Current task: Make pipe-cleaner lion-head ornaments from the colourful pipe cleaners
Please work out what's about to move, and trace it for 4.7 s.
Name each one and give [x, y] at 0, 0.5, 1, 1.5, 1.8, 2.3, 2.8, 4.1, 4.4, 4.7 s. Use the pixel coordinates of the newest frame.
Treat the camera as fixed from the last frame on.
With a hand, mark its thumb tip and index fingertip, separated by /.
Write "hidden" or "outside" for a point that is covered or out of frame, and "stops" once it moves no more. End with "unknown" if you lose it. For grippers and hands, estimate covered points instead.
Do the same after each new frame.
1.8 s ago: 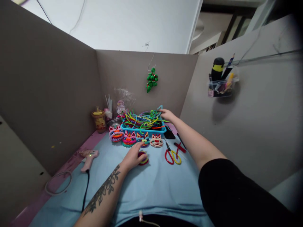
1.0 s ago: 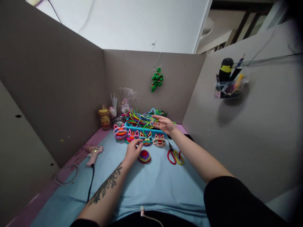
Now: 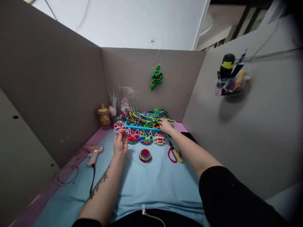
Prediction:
light blue pipe cleaner: [130, 124] [134, 124] [136, 123] [151, 137] [148, 139] [146, 139] [148, 138] [147, 136] [149, 139] [151, 139]
left hand: [120, 131]/[122, 131] [123, 132]/[125, 132] [124, 131]/[126, 132] [133, 134]/[134, 135] [131, 134]/[131, 134] [128, 132]/[129, 133] [128, 132]/[129, 132] [129, 133]/[128, 134] [136, 136]/[135, 137] [140, 138]/[139, 140]
right hand: [161, 125]/[157, 122] [144, 119]/[142, 122] [142, 122]/[142, 117] [164, 133]/[160, 135] [166, 137]/[161, 139] [166, 137]/[162, 139] [170, 137]/[170, 136] [167, 138]/[168, 137] [160, 142]/[156, 142] [165, 139]/[165, 141]

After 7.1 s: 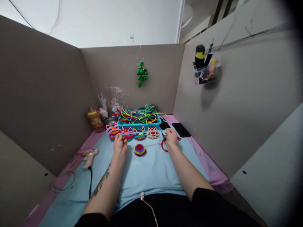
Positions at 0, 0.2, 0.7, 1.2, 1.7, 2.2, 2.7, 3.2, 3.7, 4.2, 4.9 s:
light blue pipe cleaner: [143, 132] [144, 134] [146, 138] [150, 137] [147, 141] [144, 142] [143, 144] [142, 141] [144, 141] [145, 142] [147, 135]
round red, purple and yellow pipe-cleaner lion-head base: [140, 150] [140, 150] [140, 150] [140, 150] [137, 138] [141, 136] [140, 137] [132, 134] [132, 133] [136, 133] [134, 136]
left hand: [123, 133]/[120, 135] [125, 132]/[123, 135] [136, 136]/[135, 137] [139, 159]/[141, 142] [138, 141]/[136, 134] [134, 136]/[134, 136] [136, 139]/[137, 138] [127, 134]/[129, 135] [135, 135]/[133, 135] [133, 135]/[133, 132] [130, 134]/[132, 132]
right hand: [166, 129]/[165, 131] [165, 130]/[164, 131] [146, 140]/[144, 139] [150, 140]/[147, 139] [148, 145]/[145, 145] [146, 144]/[143, 144] [144, 147]/[142, 148] [146, 145]/[144, 145] [147, 144]/[145, 144] [147, 144]/[145, 143] [153, 139]/[151, 138]

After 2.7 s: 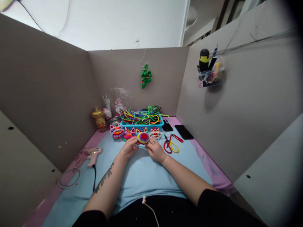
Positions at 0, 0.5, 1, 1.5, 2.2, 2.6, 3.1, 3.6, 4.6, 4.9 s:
light blue pipe cleaner: [146, 144] [145, 142] [147, 142] [148, 142] [150, 135] [150, 135] [151, 135] [150, 140] stops
round red, purple and yellow pipe-cleaner lion-head base: [143, 137] [135, 135] [135, 133] [139, 133] [137, 136] [136, 136] [138, 134] stops
left hand: [139, 139]/[140, 138] [130, 134]/[132, 135] [138, 135]/[136, 135] [136, 135]/[136, 133] [133, 134]/[135, 133] [132, 135]/[133, 134] [134, 135]/[134, 135] [135, 135]/[135, 136] [139, 137]/[139, 137] [138, 136]/[137, 137]
right hand: [147, 148]/[145, 149] [149, 146]/[147, 146] [150, 145]/[148, 144] [150, 144]/[148, 144] [155, 139]/[153, 139] [159, 137]/[157, 137] [158, 138]/[156, 138] [152, 143]/[150, 142] stops

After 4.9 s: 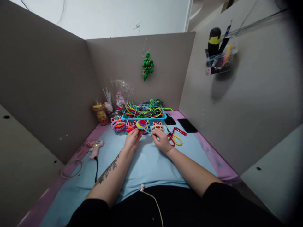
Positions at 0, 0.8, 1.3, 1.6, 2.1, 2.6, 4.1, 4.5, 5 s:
round red, purple and yellow pipe-cleaner lion-head base: [141, 126] [143, 127] [147, 128] stops
left hand: [140, 128]/[138, 130] [142, 130]/[139, 132] [146, 132]/[143, 132] [147, 134]/[145, 134] [149, 135]/[147, 135] stops
right hand: [154, 136]/[152, 137] [152, 137]/[150, 137] [151, 136]/[150, 136] [151, 135]/[151, 136] [148, 134]/[153, 128] [148, 134]/[152, 128] [151, 131]/[152, 137] [149, 134]/[152, 137] [150, 135]/[152, 138]

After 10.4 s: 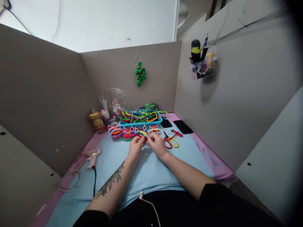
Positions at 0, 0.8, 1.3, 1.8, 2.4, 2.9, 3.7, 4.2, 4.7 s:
light blue pipe cleaner: [147, 135] [147, 135] [147, 137] [146, 137] [144, 133] [147, 137] [148, 142] [149, 142] [145, 137]
round red, purple and yellow pipe-cleaner lion-head base: [144, 136] [143, 135] [143, 136] [139, 133] [132, 131] [138, 133] [139, 134] [140, 133] [136, 133]
left hand: [145, 138]/[142, 140] [141, 136]/[139, 138] [140, 136]/[139, 137] [140, 137]/[137, 135] [131, 133]/[129, 132] [138, 136]/[136, 135] [139, 135]/[137, 136] [140, 135]/[137, 136] [137, 135]/[135, 134]
right hand: [149, 138]/[149, 141] [149, 138]/[148, 140] [149, 140]/[148, 143] [147, 142]/[146, 142] [154, 135]/[154, 135] [151, 136]/[152, 135] [148, 136]/[149, 135] [145, 139]/[147, 135] [146, 139]/[149, 138]

